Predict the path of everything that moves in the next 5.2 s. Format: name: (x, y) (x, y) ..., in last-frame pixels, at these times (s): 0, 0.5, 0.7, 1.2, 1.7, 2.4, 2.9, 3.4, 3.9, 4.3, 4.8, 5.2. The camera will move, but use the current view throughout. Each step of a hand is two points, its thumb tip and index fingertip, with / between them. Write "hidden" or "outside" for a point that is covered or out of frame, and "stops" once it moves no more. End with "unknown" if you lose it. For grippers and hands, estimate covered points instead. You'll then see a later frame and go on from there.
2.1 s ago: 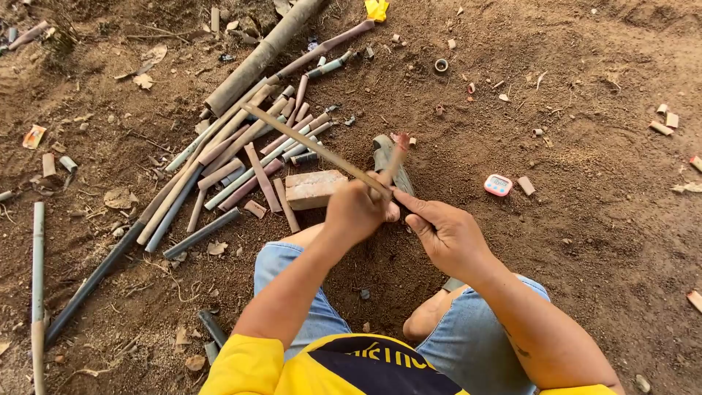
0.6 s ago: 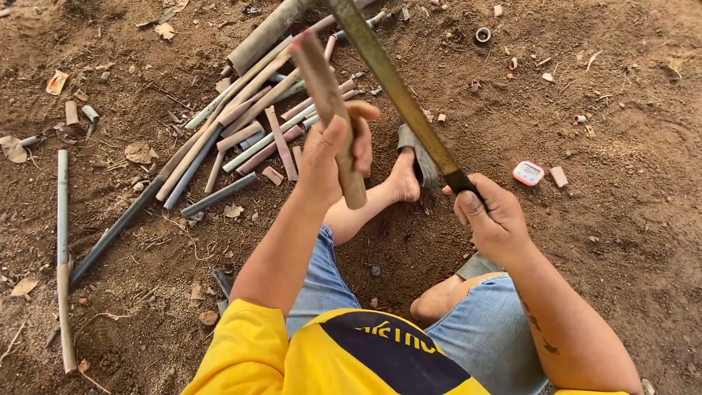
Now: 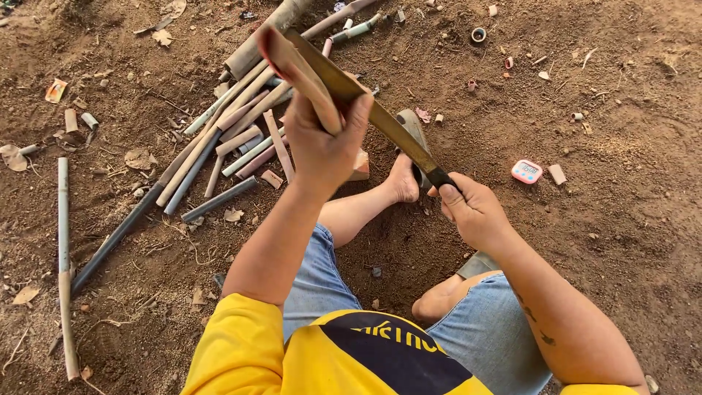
short dusty brown pipe with red interior: (307, 86) (289, 80) (312, 82) (349, 92) (357, 91) (351, 88) (346, 86) (339, 112) (374, 123) (370, 118) (347, 88) (317, 85)
hacksaw blade with black taped handle: (378, 115) (379, 104) (395, 99) (382, 119) (382, 105) (386, 110) (382, 114) (393, 142) (403, 140) (400, 136) (384, 114) (369, 122)
left hand: (367, 99)/(350, 86) (320, 86)/(319, 80) (338, 86)/(334, 81) (346, 101)/(342, 98) (361, 111)/(352, 94) (363, 101)/(343, 84) (358, 105)/(333, 85) (352, 121)/(332, 133) (382, 138)/(359, 139) (383, 138)/(359, 126) (354, 109)/(335, 83) (324, 102)/(320, 104)
right hand: (442, 189)/(431, 195) (461, 185)/(445, 184) (466, 185)/(451, 173) (454, 187)/(448, 161) (466, 187)/(460, 152) (470, 193)/(445, 158) (477, 198)/(452, 164) (478, 203)/(445, 162) (478, 202)/(445, 162) (481, 203)/(447, 164) (486, 204)/(448, 171) (483, 211)/(455, 177)

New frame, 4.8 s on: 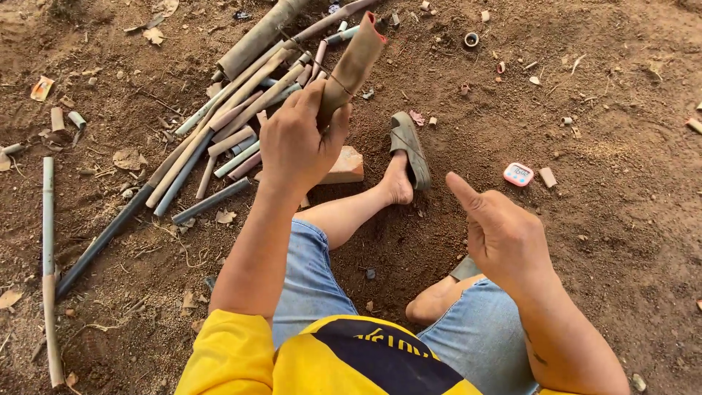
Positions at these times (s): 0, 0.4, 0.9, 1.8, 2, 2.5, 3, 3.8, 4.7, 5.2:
short dusty brown pipe with red interior: (340, 88) (310, 85) (327, 84) (354, 127) (369, 144) (356, 136) (337, 136) (297, 120) (352, 133) (363, 137)
hacksaw blade with black taped handle: (378, 115) (363, 123) (377, 128) (385, 128) (377, 122) (365, 118) (397, 157) (354, 140) (378, 143) (373, 142)
left hand: (348, 110)/(328, 83) (317, 102)/(313, 105) (332, 106)/(323, 94) (345, 116)/(373, 146) (366, 130)/(385, 160) (344, 127)/(372, 137) (325, 126)/(361, 139) (291, 110)/(318, 117) (372, 153)/(369, 154) (381, 157)/(365, 163)
right hand: (480, 207)/(443, 174) (477, 214)/(449, 180) (478, 203)/(448, 177) (488, 203)/(466, 178) (478, 195)/(452, 172) (475, 197)/(448, 172) (487, 212)/(463, 175) (469, 220)/(440, 186) (490, 201)/(454, 171) (481, 201)/(445, 169)

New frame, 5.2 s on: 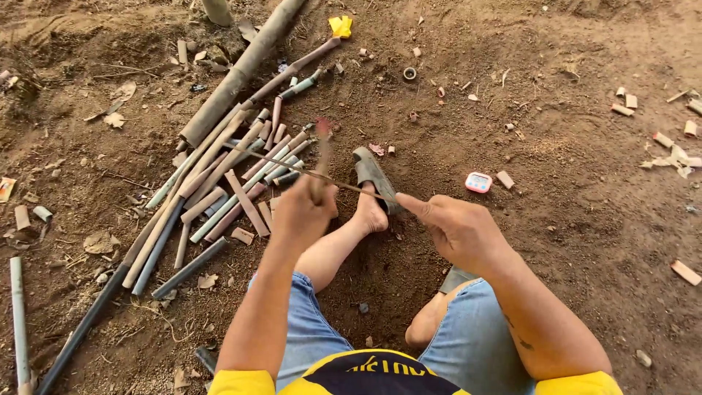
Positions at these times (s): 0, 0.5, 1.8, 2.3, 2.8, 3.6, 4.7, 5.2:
short dusty brown pipe with red interior: (320, 176) (289, 171) (293, 163) (295, 167) (300, 172) (335, 185) (313, 166) (289, 164)
hacksaw blade with black taped handle: (327, 179) (324, 183) (328, 177) (323, 178) (331, 182) (320, 182) (336, 185) (348, 190)
left hand: (340, 191)/(327, 199) (311, 182)/(300, 190) (317, 173)/(301, 183) (311, 178)/(296, 192) (316, 184)/(299, 200) (341, 196)/(320, 204) (326, 186)/(321, 169) (299, 180)/(296, 171)
right hand: (435, 214)/(395, 191) (438, 214)/(400, 193) (438, 210)/(406, 187) (434, 215)/(399, 190) (442, 214)/(411, 190) (423, 216)/(395, 201) (428, 217)/(420, 202) (439, 221)/(435, 199)

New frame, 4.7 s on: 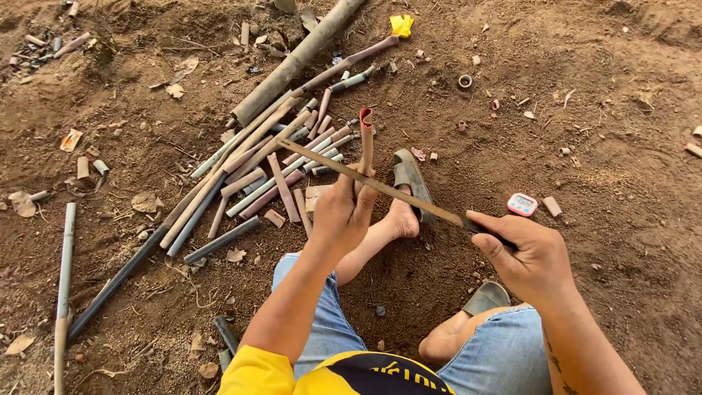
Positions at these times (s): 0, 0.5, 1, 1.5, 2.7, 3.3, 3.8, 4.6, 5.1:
short dusty brown pipe with red interior: (365, 167) (344, 161) (336, 165) (330, 205) (338, 237) (333, 239) (329, 236) (327, 228) (323, 232)
hacksaw blade with black taped handle: (384, 189) (396, 195) (387, 192) (363, 222) (356, 261) (354, 264) (349, 263) (348, 244) (353, 252)
left hand: (377, 188)/(371, 171) (352, 178)/(348, 169) (341, 177)/(325, 187) (329, 213)/(324, 216) (335, 238)/(334, 241) (334, 243)/(330, 243) (326, 235)/(326, 239) (325, 230)/(325, 237) (323, 236)/(322, 239)
right hand: (475, 235)/(468, 218) (485, 241)/(484, 218) (474, 241)/(466, 222) (431, 266)/(400, 235) (391, 316)/(382, 285) (385, 324)/(379, 291) (375, 330)/(370, 295) (381, 291)/(372, 264) (388, 295)/(378, 270)

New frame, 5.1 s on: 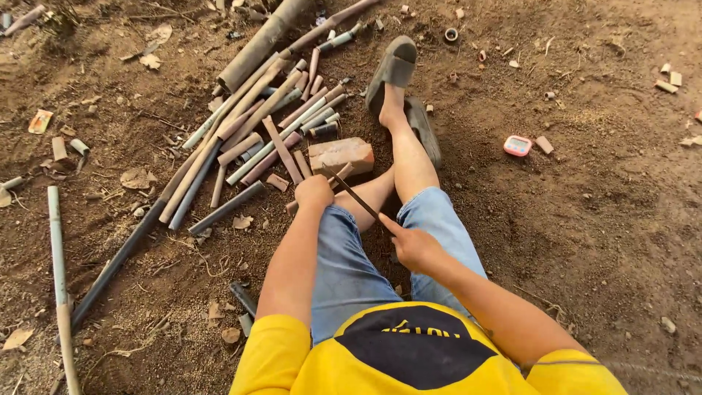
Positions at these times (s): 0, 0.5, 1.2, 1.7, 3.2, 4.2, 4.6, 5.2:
short dusty brown pipe with red interior: (322, 187) (322, 191) (326, 185) (331, 189) (333, 176) (324, 187) (323, 189) (330, 189)
hacksaw blade with black taped handle: (360, 200) (349, 197) (337, 169) (342, 173) (346, 167) (339, 179) (338, 181) (336, 166)
left hand: (323, 190)/(322, 193) (322, 192)/(320, 196) (328, 189)/(323, 191) (330, 192)/(328, 195) (331, 178)/(329, 179) (324, 191)/(324, 194) (322, 191)/(321, 196) (327, 187)/(327, 191)
right hand: (398, 237)/(385, 215) (383, 228)/(370, 213) (369, 209)/(351, 184) (370, 212)/(357, 186) (377, 207)/(364, 184) (381, 214)/(360, 191) (367, 222)/(362, 210) (370, 218)/(359, 194)

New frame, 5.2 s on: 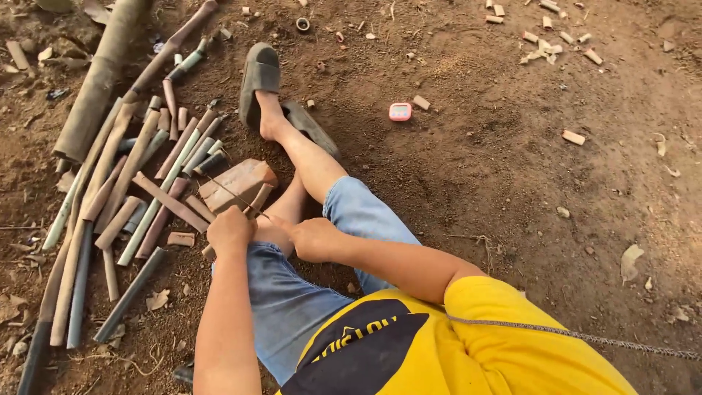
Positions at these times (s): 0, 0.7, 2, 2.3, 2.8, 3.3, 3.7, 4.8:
hacksaw blade with black taped handle: (236, 197) (245, 196) (244, 198) (240, 194) (246, 196) (245, 199) (250, 206) (251, 212)
left hand: (237, 219)/(240, 223) (252, 212)/(240, 208) (245, 208)/(242, 210) (244, 210)/(242, 210) (244, 208)/(242, 208) (242, 217)/(243, 211) (241, 217)/(240, 212) (233, 222)/(234, 223)
right hand: (292, 235)/(272, 215) (303, 224)/(276, 205) (298, 234)/(277, 208) (296, 229)/(275, 205) (297, 232)/(277, 208) (301, 231)/(280, 209) (299, 237)/(281, 213) (302, 250)/(285, 223)

